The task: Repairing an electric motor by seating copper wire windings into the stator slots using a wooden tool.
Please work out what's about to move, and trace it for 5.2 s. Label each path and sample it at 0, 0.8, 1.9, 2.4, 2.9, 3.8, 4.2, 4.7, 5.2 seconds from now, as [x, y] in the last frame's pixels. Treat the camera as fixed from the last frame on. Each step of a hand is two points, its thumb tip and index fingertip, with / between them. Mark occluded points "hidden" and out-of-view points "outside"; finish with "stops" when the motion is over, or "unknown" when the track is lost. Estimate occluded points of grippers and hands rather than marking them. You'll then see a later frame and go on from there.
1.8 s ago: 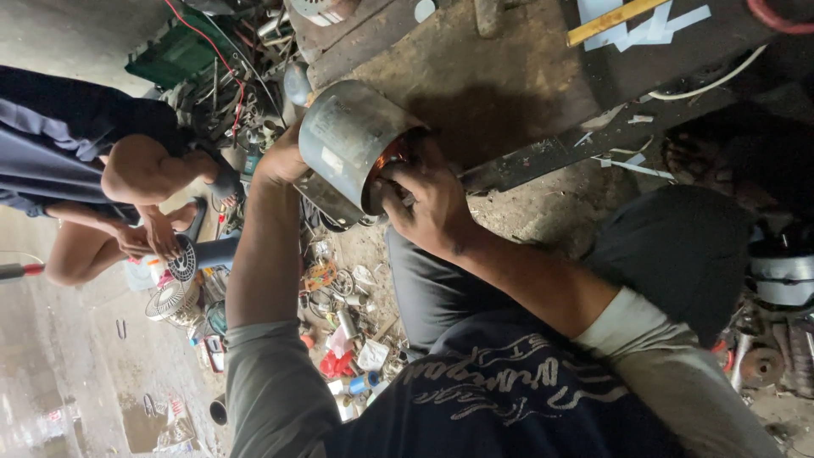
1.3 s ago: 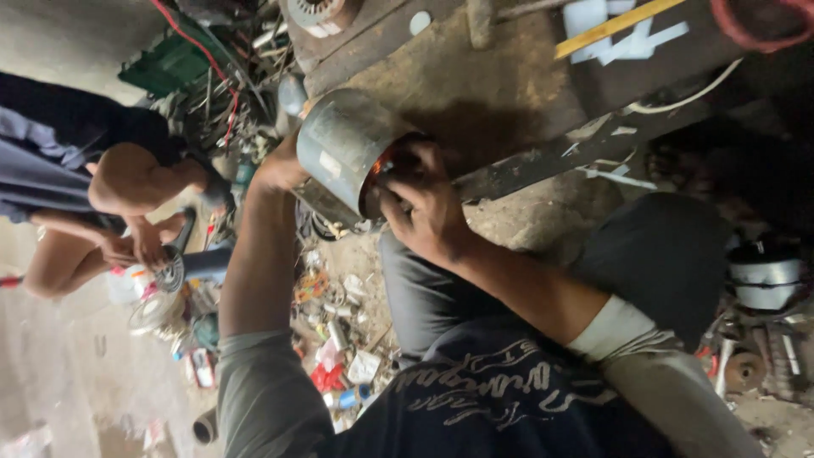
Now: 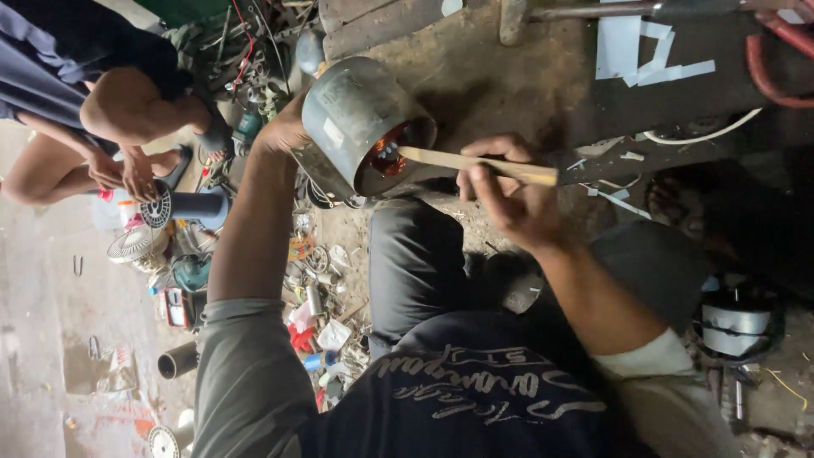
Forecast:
flat yellow wooden stick: [477, 164] [442, 161] [435, 144] [414, 149] [420, 145] [413, 152] [420, 149] [425, 144] [431, 160]
left hand: [335, 139]/[333, 86] [329, 141]/[326, 92] [326, 147]/[325, 96] [329, 149]/[332, 105] [325, 150]/[334, 105] [323, 150]/[330, 100] [325, 147]/[330, 99] [325, 147]/[326, 104] [326, 150]/[324, 111]
right hand: [473, 174]/[459, 154] [443, 158]/[418, 150] [429, 141]/[404, 142] [404, 139]/[381, 141] [410, 140]/[390, 143] [410, 146]/[389, 154] [415, 142]/[394, 146] [418, 141]/[396, 142] [434, 156]/[412, 165]

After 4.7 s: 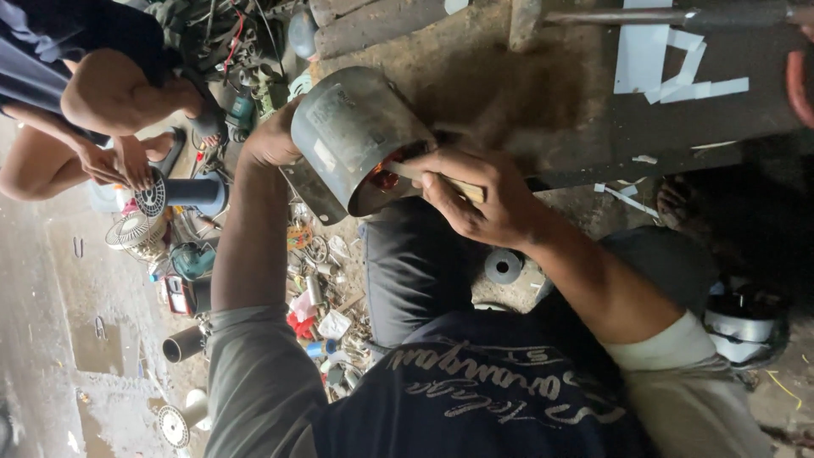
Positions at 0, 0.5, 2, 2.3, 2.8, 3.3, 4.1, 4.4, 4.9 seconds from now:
gray cylindrical motor stator housing: [361, 140] [363, 141] [364, 140] [366, 139] [365, 139] [367, 134] [369, 137] [374, 136] [379, 141]
flat yellow wooden stick: [435, 179] [443, 201] [444, 190] [432, 194] [436, 187] [443, 198] [435, 203] [422, 208] [406, 214]
left hand: [325, 154]/[325, 107] [325, 156]/[322, 114] [332, 151]/[333, 116] [333, 150]/[334, 115] [333, 146]/[337, 112] [334, 141]/[337, 108] [335, 134]/[338, 99] [338, 132]/[340, 97] [338, 127]/[339, 91]
right hand: [428, 179]/[404, 177] [446, 199]/[422, 205] [439, 190]/[411, 187] [425, 193]/[398, 186] [429, 183]/[401, 174] [451, 201]/[421, 196] [434, 207]/[407, 201] [445, 222]/[415, 212] [382, 235]/[386, 183]

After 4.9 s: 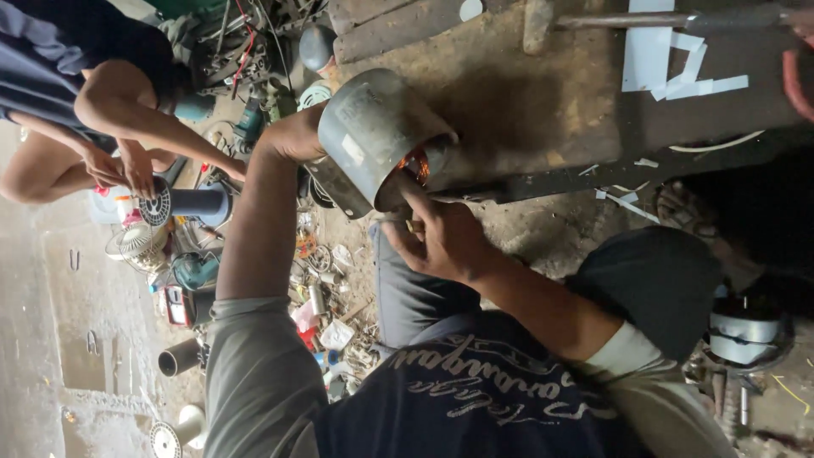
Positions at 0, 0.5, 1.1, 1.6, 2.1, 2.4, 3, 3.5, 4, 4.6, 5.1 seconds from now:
gray cylindrical motor stator housing: [384, 139] [383, 139] [385, 126] [399, 118] [399, 118] [399, 118] [399, 118] [399, 118] [399, 118] [399, 118] [405, 123]
flat yellow wooden stick: [410, 210] [410, 210] [590, 162] [656, 50] stops
small white insulation paper strip: hidden hidden hidden hidden [468, 243] [466, 242] [467, 250] [465, 254] [460, 255] [463, 224] [420, 163]
left hand: [343, 127]/[345, 93] [348, 128]/[349, 93] [355, 122]/[360, 79] [315, 180]/[305, 163] [464, 242]/[466, 248] [460, 252]/[462, 243] [454, 257]/[452, 256] [450, 266]/[446, 264] [458, 253]/[457, 248] [423, 245]/[407, 222] [359, 130]/[358, 100]
right hand: [387, 227]/[391, 177] [387, 213]/[394, 195] [459, 177]/[455, 145] [715, 107]/[782, 32] [483, 244]/[465, 236] [476, 244]/[466, 235] [482, 241]/[472, 244] [481, 250]/[475, 253] [475, 259]/[469, 253] [470, 230]/[470, 223] [422, 163]/[432, 173]

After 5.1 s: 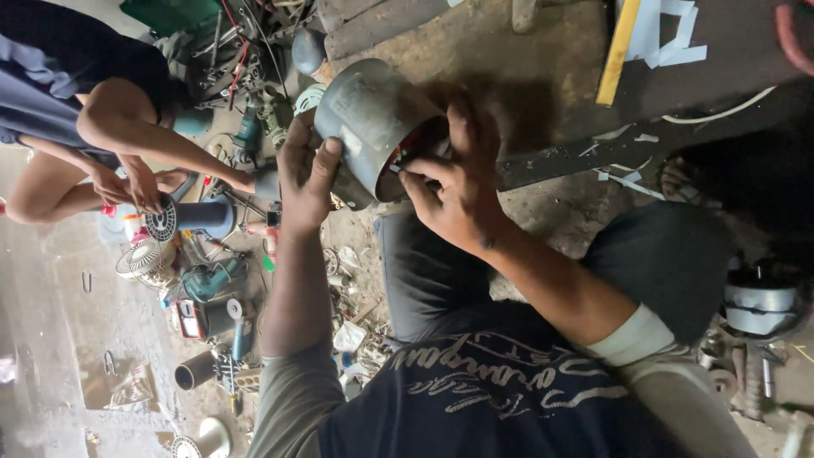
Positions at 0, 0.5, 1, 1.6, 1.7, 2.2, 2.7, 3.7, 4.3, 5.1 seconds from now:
left hand: [335, 139]/[333, 110] [342, 142]/[345, 119] [344, 144]/[346, 128] [340, 143]/[346, 131] [341, 142]/[347, 132] [341, 151]/[343, 132] [341, 147]/[345, 130] [346, 144]/[351, 120] [349, 144]/[355, 134] [342, 143]/[348, 117]

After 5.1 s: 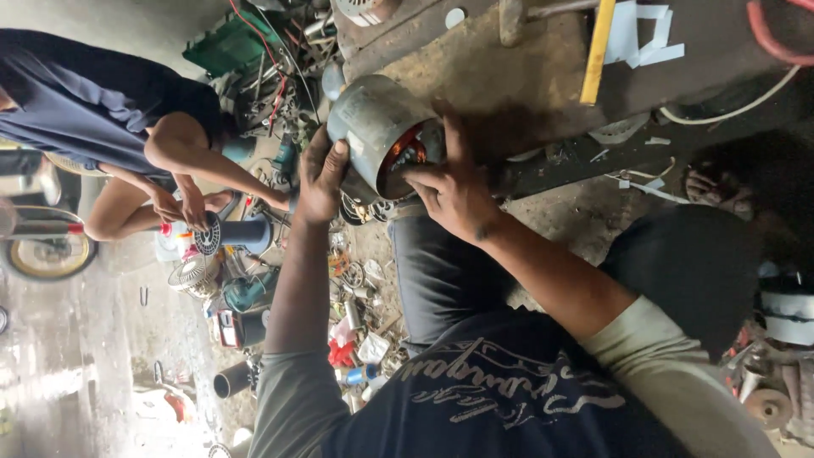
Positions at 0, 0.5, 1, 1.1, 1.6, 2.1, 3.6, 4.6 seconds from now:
gray cylindrical motor stator housing: [385, 136] [385, 134] [395, 132] [398, 128] [417, 118] [416, 117] [412, 130] [395, 133]
left hand: [346, 141]/[354, 121] [345, 140]/[353, 119] [358, 136]/[361, 113] [353, 128]/[352, 96] [375, 112]/[381, 125] [370, 91]/[385, 99] [360, 124]/[368, 121] [384, 134]/[372, 134]
right hand: [406, 175]/[401, 180] [395, 187]/[394, 181] [435, 170]/[428, 154] [454, 168]/[444, 148] [445, 146]/[454, 126] [446, 152]/[452, 128] [463, 128]/[453, 121] [439, 178]/[433, 171]

